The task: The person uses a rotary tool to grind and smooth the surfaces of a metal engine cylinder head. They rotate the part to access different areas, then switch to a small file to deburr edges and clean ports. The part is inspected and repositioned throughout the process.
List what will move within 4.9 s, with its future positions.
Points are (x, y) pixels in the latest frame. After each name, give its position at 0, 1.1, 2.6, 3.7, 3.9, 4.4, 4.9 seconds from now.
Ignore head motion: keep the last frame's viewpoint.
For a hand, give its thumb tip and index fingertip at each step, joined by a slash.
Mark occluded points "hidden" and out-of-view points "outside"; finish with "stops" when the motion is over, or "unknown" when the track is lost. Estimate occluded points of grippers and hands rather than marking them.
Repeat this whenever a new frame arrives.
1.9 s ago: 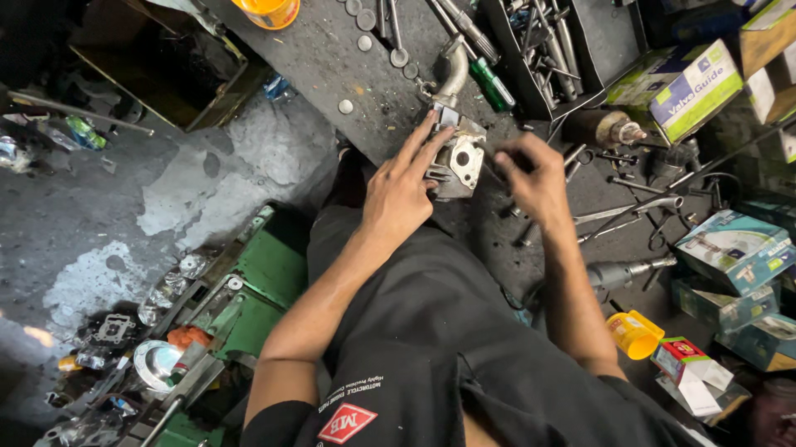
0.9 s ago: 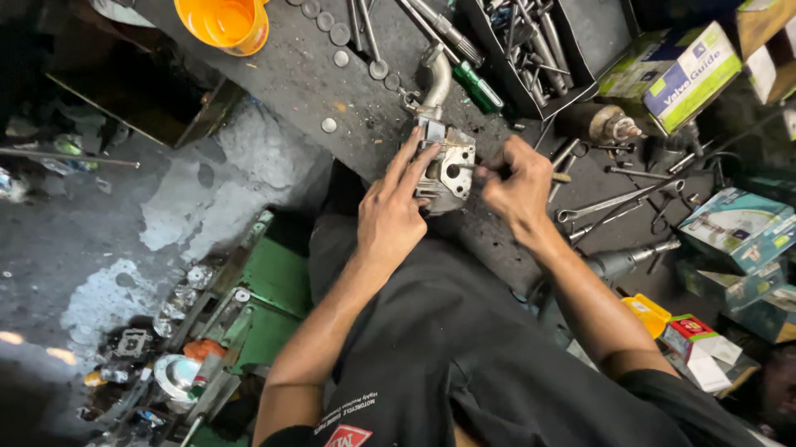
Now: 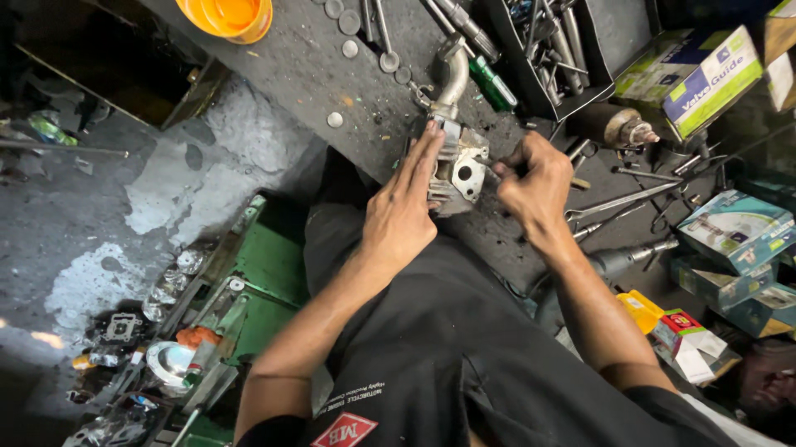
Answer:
metal cylinder head with curved pipe: (455, 165) (455, 149) (455, 145) (455, 145) (456, 144) (454, 149) (456, 158)
left hand: (426, 202)/(443, 132) (434, 200)/(468, 119) (432, 198)/(452, 115) (431, 198)/(452, 120) (435, 196)/(453, 115) stops
right hand: (502, 160)/(520, 162) (492, 181)/(507, 188) (502, 172)/(524, 179) (500, 181)/(521, 185) (493, 181)/(517, 187) (495, 171)/(520, 175) (498, 159)/(520, 161)

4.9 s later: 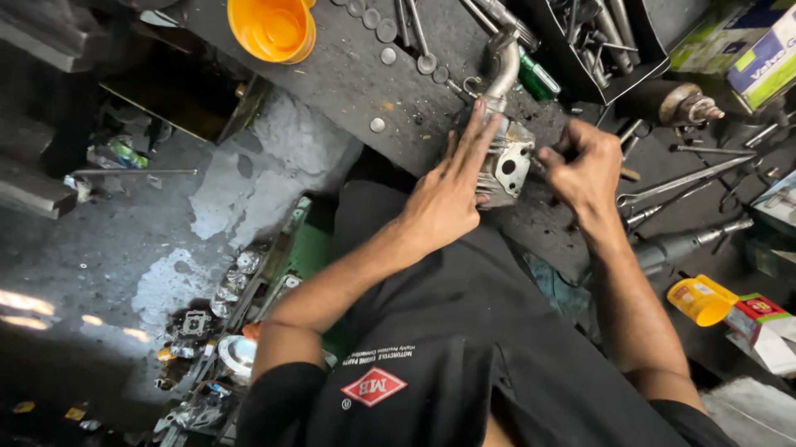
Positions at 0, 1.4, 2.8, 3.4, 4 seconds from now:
small thin metal file: (542, 151) (535, 159) (519, 167) (523, 157) (518, 165)
left hand: (483, 197)/(495, 113) (482, 195)/(514, 135) stops
right hand: (543, 153)/(567, 153) (531, 158)/(544, 136) (512, 170)/(533, 158) stops

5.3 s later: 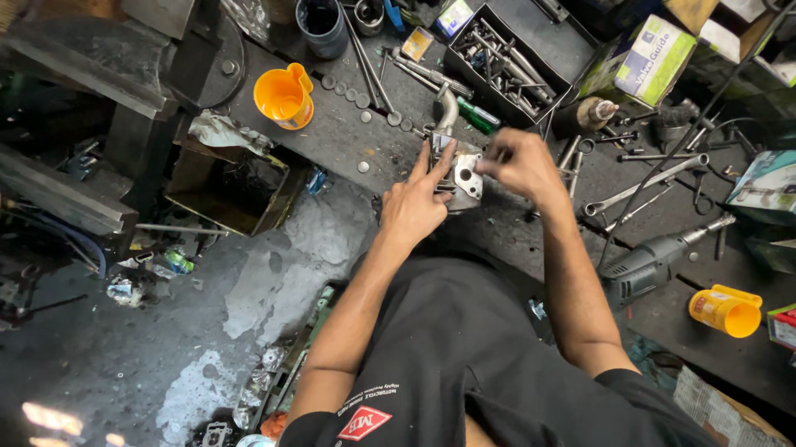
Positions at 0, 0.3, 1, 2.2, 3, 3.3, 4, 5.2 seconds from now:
small thin metal file: (483, 161) (478, 161) (490, 150) (470, 150) (480, 150) (478, 157) (478, 177) (483, 171)
left hand: (448, 198)/(453, 141) (449, 198)/(455, 143) (449, 197)/(454, 141) (445, 198)/(423, 129) (444, 197)/(424, 137) stops
right hand: (477, 166)/(493, 159) (471, 174)/(486, 161) (491, 159)/(501, 141) (475, 152)/(482, 140) (478, 144)/(492, 136) (475, 160)/(484, 150) (474, 180)/(480, 167) (482, 181)/(479, 166)

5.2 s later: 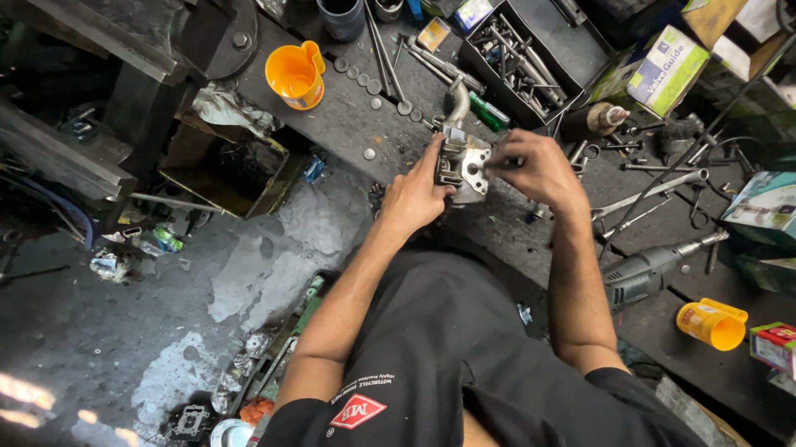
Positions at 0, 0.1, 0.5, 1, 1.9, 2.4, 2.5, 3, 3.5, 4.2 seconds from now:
metal cylinder head with curved pipe: (461, 164) (460, 164) (461, 164) (460, 165) (463, 165) (466, 181) (466, 177) (472, 178) (451, 147) (449, 153)
small thin metal file: (490, 166) (488, 162) (492, 165) (487, 164) (522, 165) (531, 179) (522, 186) (527, 204) (536, 216) (487, 183)
left hand: (451, 192)/(435, 129) (451, 192)/(435, 129) (451, 191)/(435, 129) (451, 191)/(435, 130) (452, 191)/(455, 130) (478, 190)/(473, 168) (478, 177)/(474, 158) (486, 165)/(493, 132) (461, 142)/(450, 113) (488, 173)/(481, 143)
right hand: (487, 177)/(486, 161) (491, 175)/(484, 157) (507, 174)/(487, 165) (504, 167)/(485, 161) (523, 178)/(528, 164) (527, 196)/(532, 183) (520, 203)/(527, 186) (526, 220)/(532, 204) (532, 217)/(535, 210) (486, 186)/(491, 179)

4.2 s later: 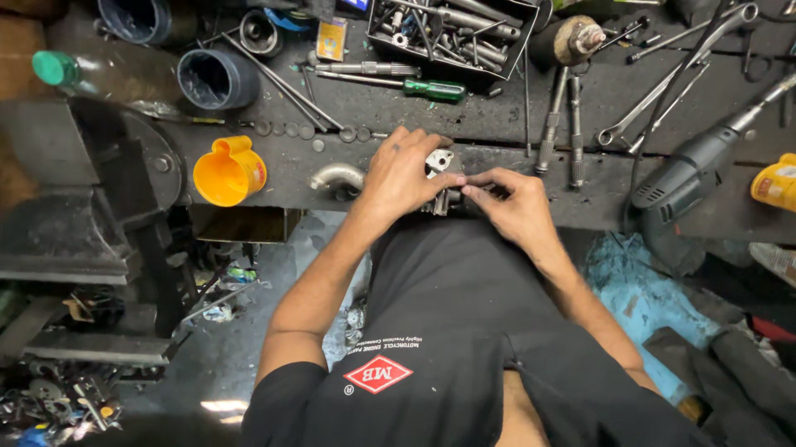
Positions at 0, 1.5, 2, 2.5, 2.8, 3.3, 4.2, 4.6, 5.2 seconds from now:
metal cylinder head with curved pipe: (413, 178) (427, 176) stops
small thin metal file: (468, 185) (482, 182) (485, 174) (485, 182) (484, 177) (484, 180) (487, 173) stops
left hand: (463, 182)/(443, 145) (475, 178)/(434, 150) (479, 166)/(434, 155) (474, 182)/(440, 150) stops
right hand: (468, 190)/(471, 178) (481, 186)/(482, 172) (485, 179)/(486, 162) (485, 187)/(484, 173) stops

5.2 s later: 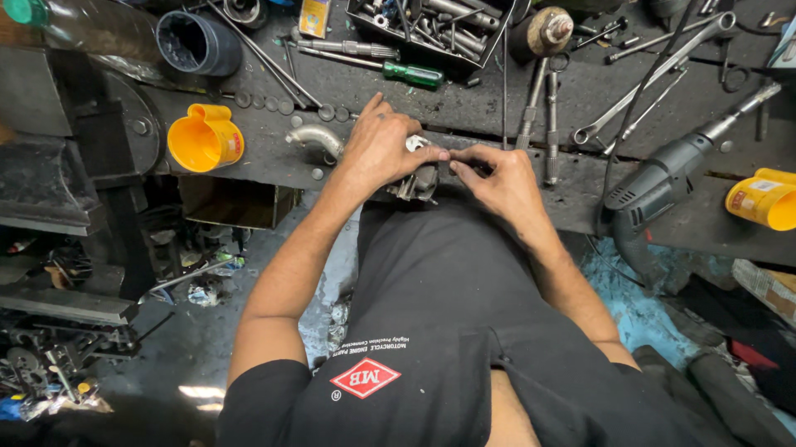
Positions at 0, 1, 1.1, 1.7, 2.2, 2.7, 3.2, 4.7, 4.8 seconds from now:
small thin metal file: (455, 159) (458, 160) (458, 160) (460, 155) (461, 155) (460, 156) (463, 155) (443, 152) (446, 143)
left hand: (445, 164)/(416, 135) (448, 164)/(416, 130) (448, 163)/(416, 130) (450, 161)/(417, 134) (451, 164)/(420, 136) (450, 163)/(421, 137) (452, 163)/(421, 135) (379, 142)/(373, 134) (379, 143)/(373, 135)
right hand: (456, 169)/(457, 156) (456, 167)/(459, 154) (457, 165)/(461, 153) (460, 162)/(464, 150) (460, 164)/(463, 150) (460, 163)/(464, 148) (463, 162)/(466, 148) (447, 149)/(454, 137) (448, 147)/(456, 134)

